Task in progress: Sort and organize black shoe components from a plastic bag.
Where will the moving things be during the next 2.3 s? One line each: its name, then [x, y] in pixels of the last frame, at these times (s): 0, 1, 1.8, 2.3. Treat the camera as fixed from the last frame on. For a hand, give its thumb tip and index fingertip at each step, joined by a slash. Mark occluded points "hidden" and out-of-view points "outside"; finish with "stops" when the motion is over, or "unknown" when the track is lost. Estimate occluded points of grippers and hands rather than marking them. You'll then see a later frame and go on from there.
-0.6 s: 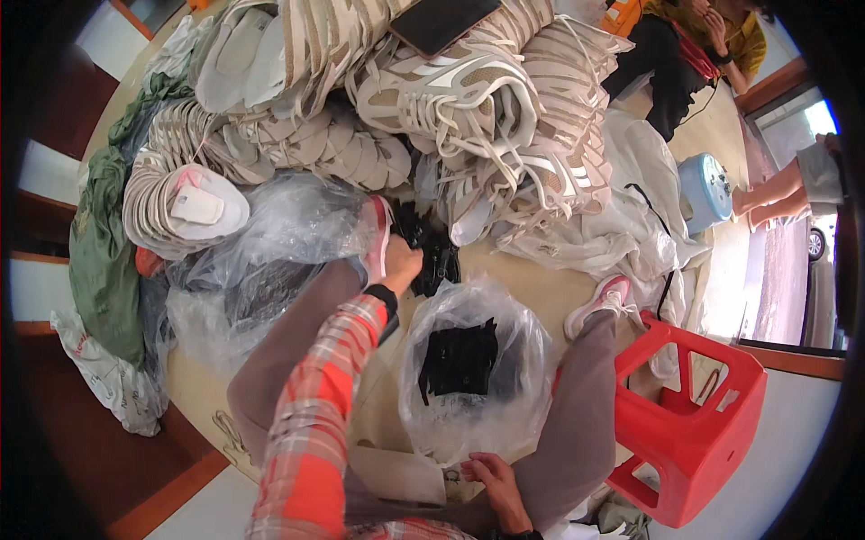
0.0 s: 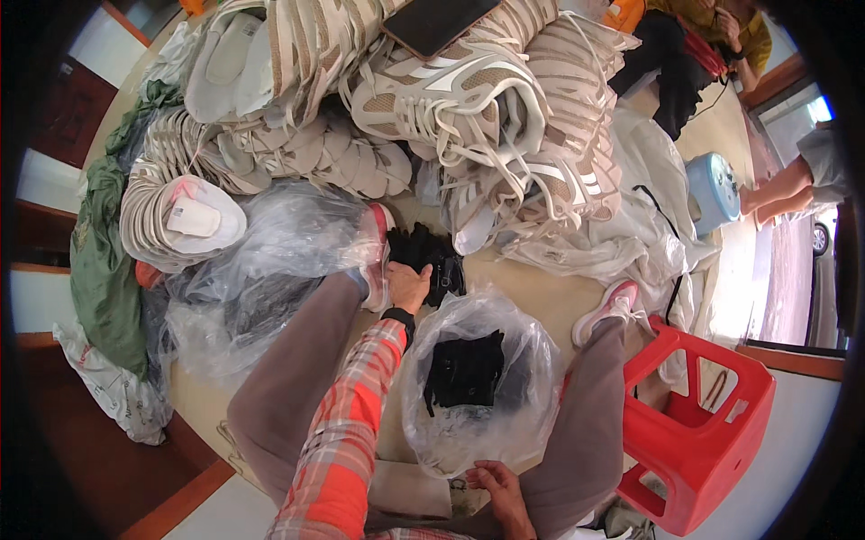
left hand: [429, 269]/[396, 265] [452, 401]/[453, 398] [459, 329]/[451, 329] [459, 315]/[458, 318]
right hand: [481, 470]/[476, 464] [494, 413]/[506, 386] [480, 347]/[490, 338] [454, 340]/[465, 334]

